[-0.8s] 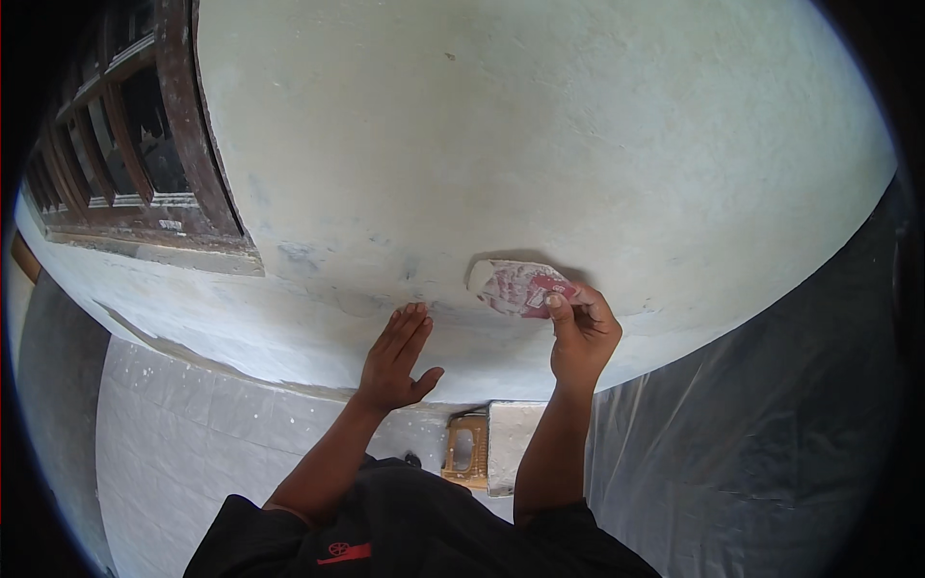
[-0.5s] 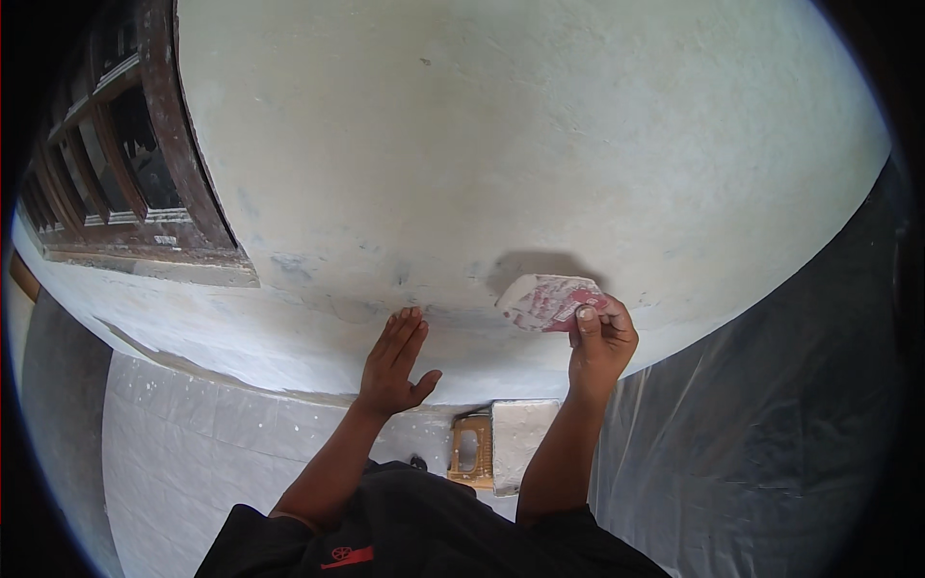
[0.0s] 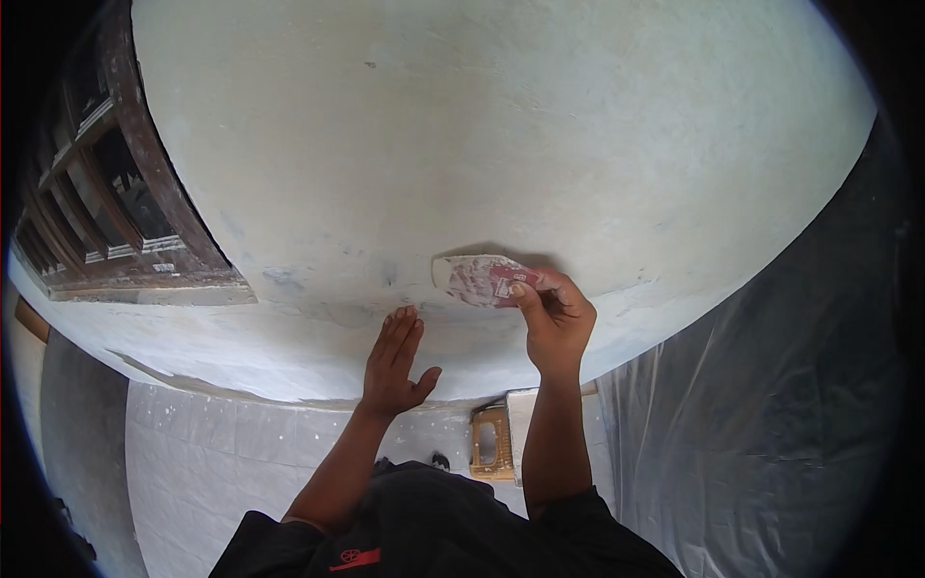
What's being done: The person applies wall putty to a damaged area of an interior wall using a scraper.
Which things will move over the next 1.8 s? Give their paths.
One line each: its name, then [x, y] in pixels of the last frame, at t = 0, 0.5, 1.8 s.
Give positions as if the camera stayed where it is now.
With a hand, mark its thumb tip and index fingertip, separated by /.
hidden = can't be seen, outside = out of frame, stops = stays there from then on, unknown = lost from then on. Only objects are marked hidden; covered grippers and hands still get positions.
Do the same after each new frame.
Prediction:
red putty-stained plastic scraper: [486, 280] [529, 274] [485, 314]
right hand: [530, 283]/[536, 271] [564, 280]/[565, 278] [474, 341]/[469, 332]

